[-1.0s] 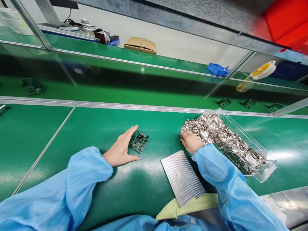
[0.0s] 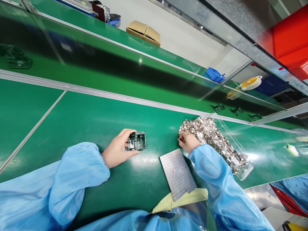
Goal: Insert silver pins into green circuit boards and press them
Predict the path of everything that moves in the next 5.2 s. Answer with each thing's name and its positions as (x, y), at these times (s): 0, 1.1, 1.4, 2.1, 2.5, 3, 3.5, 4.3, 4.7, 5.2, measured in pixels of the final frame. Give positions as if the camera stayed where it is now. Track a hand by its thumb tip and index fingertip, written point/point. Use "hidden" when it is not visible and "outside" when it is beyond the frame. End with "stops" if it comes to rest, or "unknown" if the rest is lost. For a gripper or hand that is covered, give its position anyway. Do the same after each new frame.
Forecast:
green circuit board: (137, 141) (133, 153) (134, 154) (135, 155) (134, 152) (132, 154) stops
left hand: (139, 150)/(138, 135) (134, 163)/(133, 146) (134, 162)/(134, 147) (133, 157)/(134, 148) (130, 156)/(134, 144) (126, 158)/(133, 142) (125, 157)/(135, 144) (125, 156)/(136, 144) (124, 156)/(135, 144) (123, 156)/(134, 142)
right hand: (181, 141)/(179, 141) (137, 160)/(144, 156) (138, 157)/(145, 156) (139, 159)/(144, 155) (142, 162)/(138, 160) (134, 168)/(131, 161) (133, 169)/(127, 168) (134, 172)/(127, 166) stops

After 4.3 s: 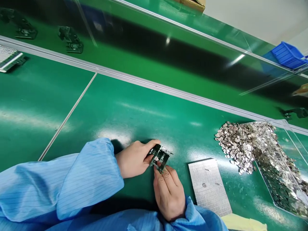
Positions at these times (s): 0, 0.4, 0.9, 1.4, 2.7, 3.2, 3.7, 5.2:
green circuit board: (160, 157) (160, 159) (159, 156) (158, 156) (158, 156) (204, 181) (192, 174) (194, 188)
left hand: (150, 155)/(162, 144) (149, 156)/(162, 144) (148, 155)/(160, 141) (147, 164)/(150, 162) (154, 168)/(161, 140) (212, 204)/(199, 165) (194, 187)/(194, 163) (194, 201)/(196, 176)
right hand: (158, 176)/(152, 168) (159, 178)/(152, 168) (159, 177)/(153, 167) (159, 177)/(152, 167) (204, 206)/(198, 195) (208, 189)/(205, 185) (204, 184)/(201, 183) (205, 202)/(202, 202)

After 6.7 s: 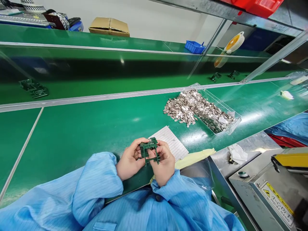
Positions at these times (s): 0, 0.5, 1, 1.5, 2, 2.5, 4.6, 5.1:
green circuit board: (150, 151) (152, 148) (187, 173) (219, 189) hidden outside hidden hidden
green circuit board: hidden hidden hidden hidden outside outside (146, 81) (146, 81)
left hand: (151, 158)/(149, 142) (154, 157)/(151, 139) (182, 171)/(183, 155) (217, 192)/(212, 164) outside outside (135, 90)/(129, 80) (64, 94)/(35, 82)
right hand: (150, 150)/(152, 155) (158, 159)/(163, 142) (185, 184)/(199, 162) (219, 209)/(230, 179) unknown

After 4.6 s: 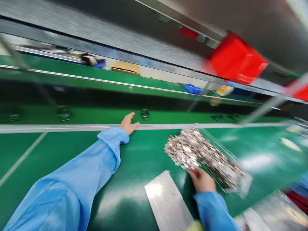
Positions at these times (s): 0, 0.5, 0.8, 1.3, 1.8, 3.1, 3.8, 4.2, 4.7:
green circuit board: (64, 114) (64, 114) (64, 111) (161, 190) (168, 199) (164, 207) (166, 216) (153, 177) (162, 191)
left hand: (137, 123)/(134, 113) (69, 120)/(48, 108) (77, 118)/(63, 108) (165, 207)/(157, 178) (169, 210)/(163, 186) (164, 207)/(162, 192) (164, 217)/(164, 200) (157, 181)/(148, 168) (166, 193)/(158, 180)

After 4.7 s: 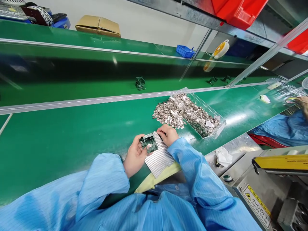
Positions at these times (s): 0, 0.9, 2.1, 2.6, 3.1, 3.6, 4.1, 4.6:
green circuit board: (149, 143) (150, 143) (153, 150) (148, 146) (151, 150) (152, 153) (153, 156) hidden
left hand: (154, 145)/(147, 138) (155, 148)/(149, 139) (153, 152)/(149, 143) (151, 149)/(145, 141) (153, 152)/(148, 143) (152, 156)/(149, 147) (154, 159)/(151, 148) outside/(303, 229)
right hand: (158, 131)/(156, 134) (154, 130)/(152, 131) (157, 153)/(156, 153) (169, 157)/(170, 157) (163, 158)/(162, 158) (153, 155)/(153, 158) (164, 161)/(168, 149) unknown

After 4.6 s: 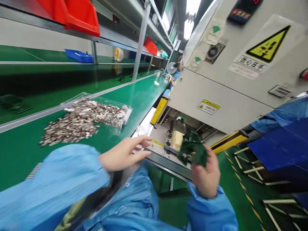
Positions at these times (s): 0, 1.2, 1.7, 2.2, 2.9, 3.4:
green circuit board: (193, 137) hidden hidden outside outside outside
green circuit board: (193, 153) (193, 141) hidden hidden hidden hidden
left hand: (150, 156)/(154, 143) (151, 170)/(150, 151) unknown

